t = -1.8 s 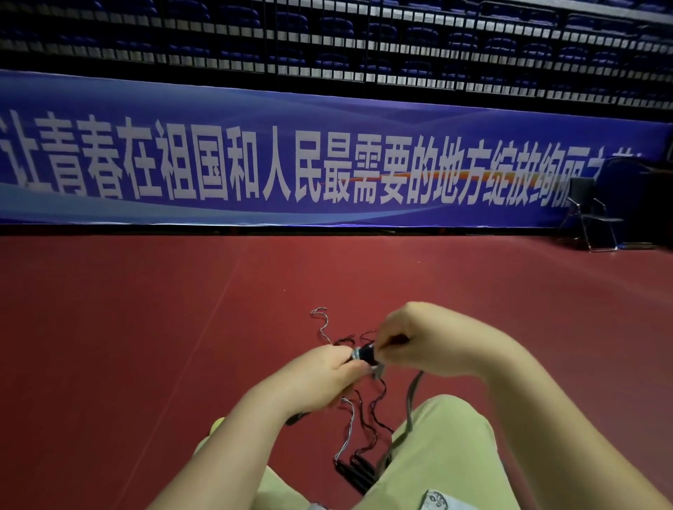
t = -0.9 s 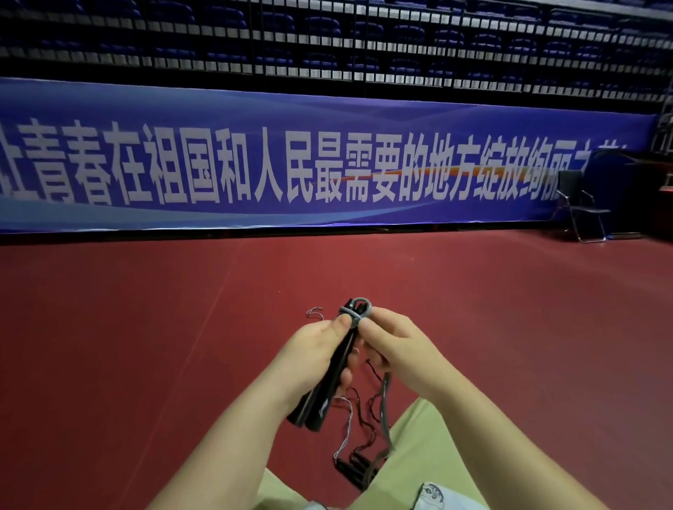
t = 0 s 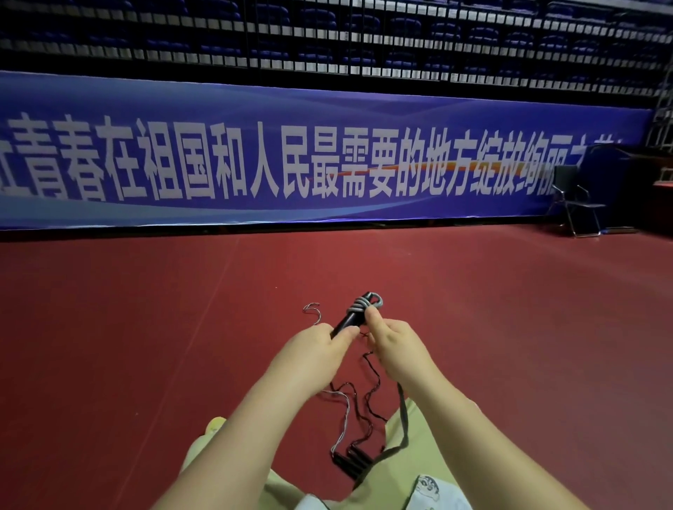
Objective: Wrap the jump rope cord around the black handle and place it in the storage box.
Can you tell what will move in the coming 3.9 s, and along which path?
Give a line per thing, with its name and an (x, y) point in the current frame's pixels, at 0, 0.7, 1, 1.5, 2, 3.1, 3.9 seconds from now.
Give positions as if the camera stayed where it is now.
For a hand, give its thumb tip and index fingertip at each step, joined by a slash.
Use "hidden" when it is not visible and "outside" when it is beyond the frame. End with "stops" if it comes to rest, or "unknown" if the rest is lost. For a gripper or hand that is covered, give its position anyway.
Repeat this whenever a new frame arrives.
jump rope with black handles and gray cord: (347, 324) (353, 345) (352, 346) (337, 328) (364, 372) (342, 340) (349, 344)
left hand: (354, 322)/(335, 352) (361, 372)/(351, 364) (355, 336)/(367, 369) (339, 334)/(332, 357) (368, 381)/(350, 398) (337, 327)/(361, 363) (357, 361)/(343, 355)
right hand: (366, 305)/(377, 341) (367, 317)/(373, 336) (363, 305)/(366, 336) (356, 337)/(371, 364) (359, 340)/(371, 348) (363, 294)/(346, 332) (352, 325)/(371, 352)

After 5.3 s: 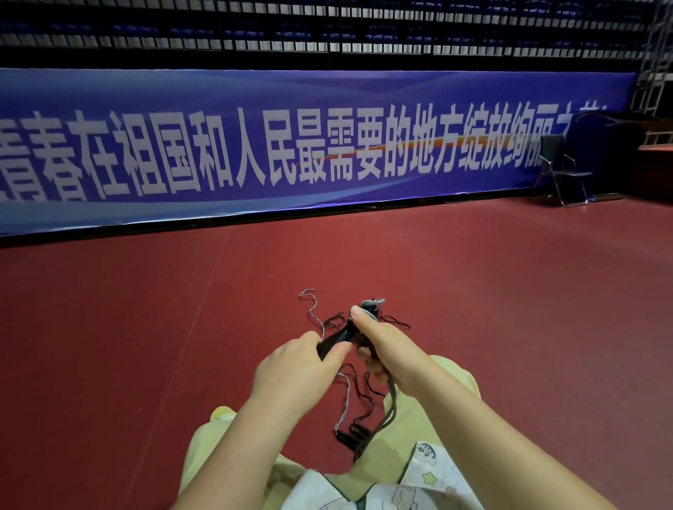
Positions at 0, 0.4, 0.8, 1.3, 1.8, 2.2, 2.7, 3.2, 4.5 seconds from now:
jump rope with black handles and gray cord: (343, 334) (351, 339) (360, 328) (348, 340) (345, 338) (343, 335) (364, 321) (348, 319) (346, 326)
left hand: (344, 336)/(320, 357) (364, 358)/(344, 364) (329, 316)/(395, 369) (336, 325)/(362, 377) (334, 335)/(336, 375) (347, 341)/(330, 358) (337, 310)/(403, 373) (331, 308)/(363, 364) (355, 345)/(334, 347)
right hand: (346, 309)/(364, 350) (354, 310)/(364, 331) (369, 303)/(343, 313) (352, 309)/(354, 336) (352, 324)/(363, 352) (347, 312)/(351, 346) (367, 306)/(345, 308) (359, 291)/(347, 321) (349, 308)/(365, 337)

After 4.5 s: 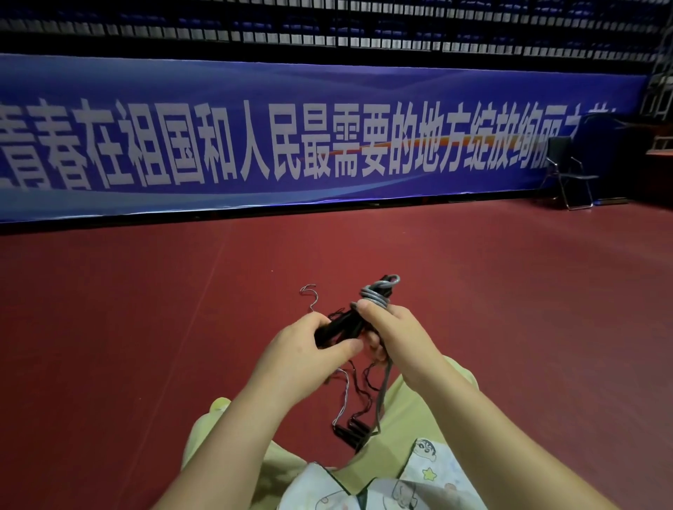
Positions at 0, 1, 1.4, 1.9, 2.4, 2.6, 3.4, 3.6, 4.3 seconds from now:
jump rope with black handles and gray cord: (351, 320) (350, 323) (346, 314) (371, 313) (356, 315) (357, 317) (377, 317) (392, 311) (358, 308)
left hand: (360, 339)/(338, 341) (338, 311)/(359, 360) (349, 316)/(330, 342) (332, 303)/(396, 368) (332, 302)/(359, 356) (338, 307)/(360, 359) (373, 338)/(371, 354) (365, 313)/(420, 367) (331, 308)/(360, 349)
right hand: (354, 303)/(370, 331) (359, 297)/(374, 331) (351, 297)/(360, 328) (372, 291)/(362, 306) (370, 289)/(361, 323) (368, 291)/(374, 326) (365, 292)/(369, 314) (391, 292)/(366, 311) (360, 279)/(372, 331)

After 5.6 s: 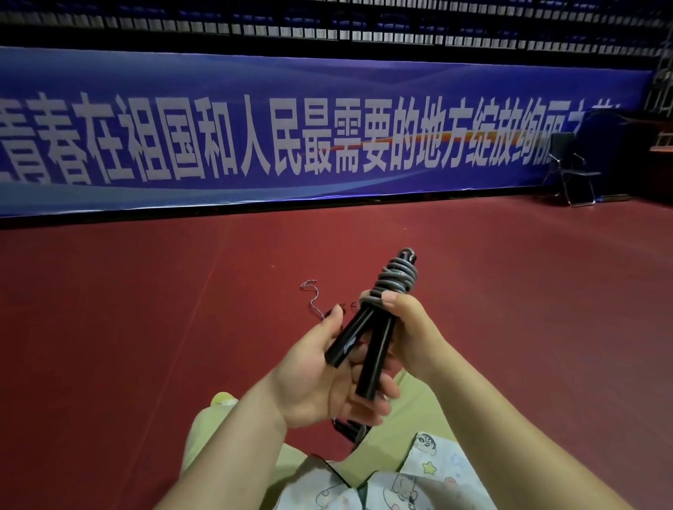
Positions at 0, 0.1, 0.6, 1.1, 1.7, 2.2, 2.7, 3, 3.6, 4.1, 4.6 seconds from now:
jump rope with black handles and gray cord: (379, 313) (377, 314) (354, 315) (347, 312) (353, 311) (365, 309) (374, 305) (360, 307) (354, 323) (374, 314) (357, 315)
left hand: (342, 305)/(401, 372) (338, 301)/(406, 371) (328, 303)/(362, 359) (330, 302)/(348, 350) (351, 321)/(336, 327) (346, 317)/(412, 370) (354, 316)/(418, 351) (344, 306)/(378, 348) (357, 330)/(354, 374) (379, 336)/(374, 369) (334, 312)/(368, 368)
right hand: (380, 308)/(356, 309) (376, 308)/(353, 311) (352, 292)/(358, 337) (354, 297)/(379, 331) (343, 300)/(364, 335) (366, 306)/(354, 322) (373, 302)/(366, 320) (366, 296)/(369, 336) (357, 306)/(356, 346) (363, 298)/(356, 312) (357, 302)/(338, 330)

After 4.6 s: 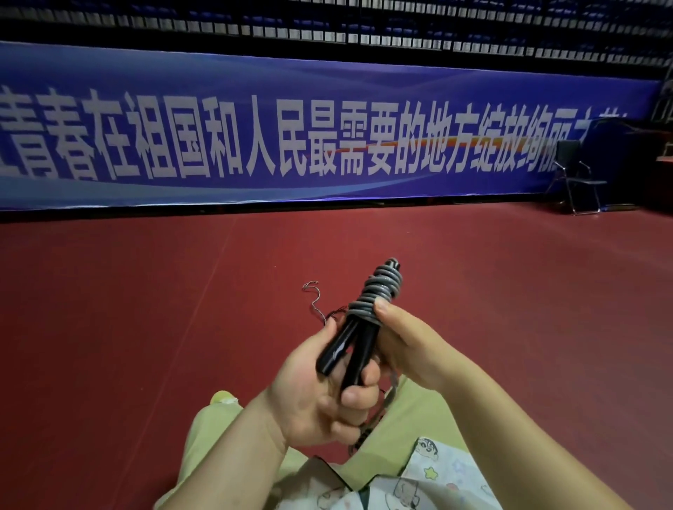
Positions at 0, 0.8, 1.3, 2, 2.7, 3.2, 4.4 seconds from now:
jump rope with black handles and gray cord: (364, 318) (354, 318) (378, 315) (377, 303) (361, 318) (363, 318) (356, 318)
left hand: (341, 314)/(375, 371) (332, 312)/(355, 370) (375, 334)/(350, 342) (350, 293)/(406, 348) (349, 315)/(353, 371) (355, 327)/(348, 341) (328, 297)/(380, 360)
right hand: (365, 305)/(344, 332) (362, 303)/(355, 337) (356, 304)/(376, 335) (375, 283)/(358, 318) (362, 296)/(369, 344) (351, 301)/(357, 345) (363, 320)/(361, 330)

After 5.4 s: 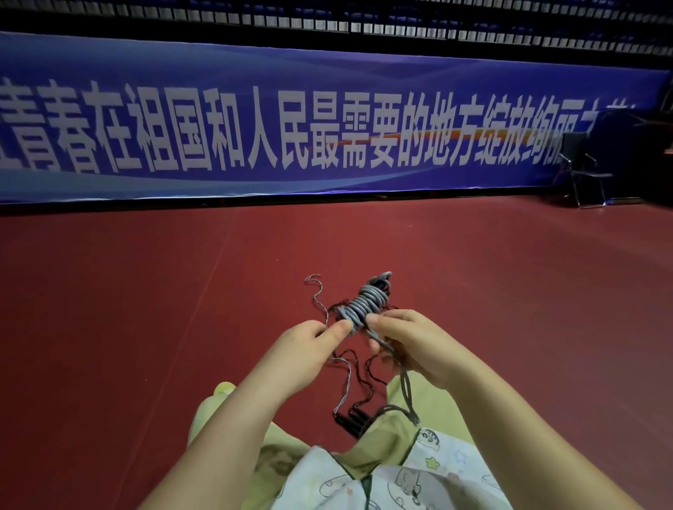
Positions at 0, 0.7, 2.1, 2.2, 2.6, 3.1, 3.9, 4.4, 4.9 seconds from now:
jump rope with black handles and gray cord: (356, 313) (353, 348) (357, 351) (353, 345) (343, 329) (349, 327) (360, 330) (366, 335) (355, 332)
left hand: (347, 315)/(325, 349) (360, 363)/(388, 383) (357, 336)/(398, 378) (349, 335)/(381, 373) (352, 324)/(354, 354) (365, 344)/(360, 342) (372, 361)/(354, 359) (345, 303)/(393, 382) (346, 310)/(364, 355)
right hand: (359, 316)/(368, 340) (342, 336)/(341, 342) (360, 334)/(339, 326) (355, 322)/(350, 331) (354, 303)/(357, 332) (354, 299)/(376, 336) (355, 294)/(369, 323) (365, 303)/(353, 326) (368, 291)/(366, 353)

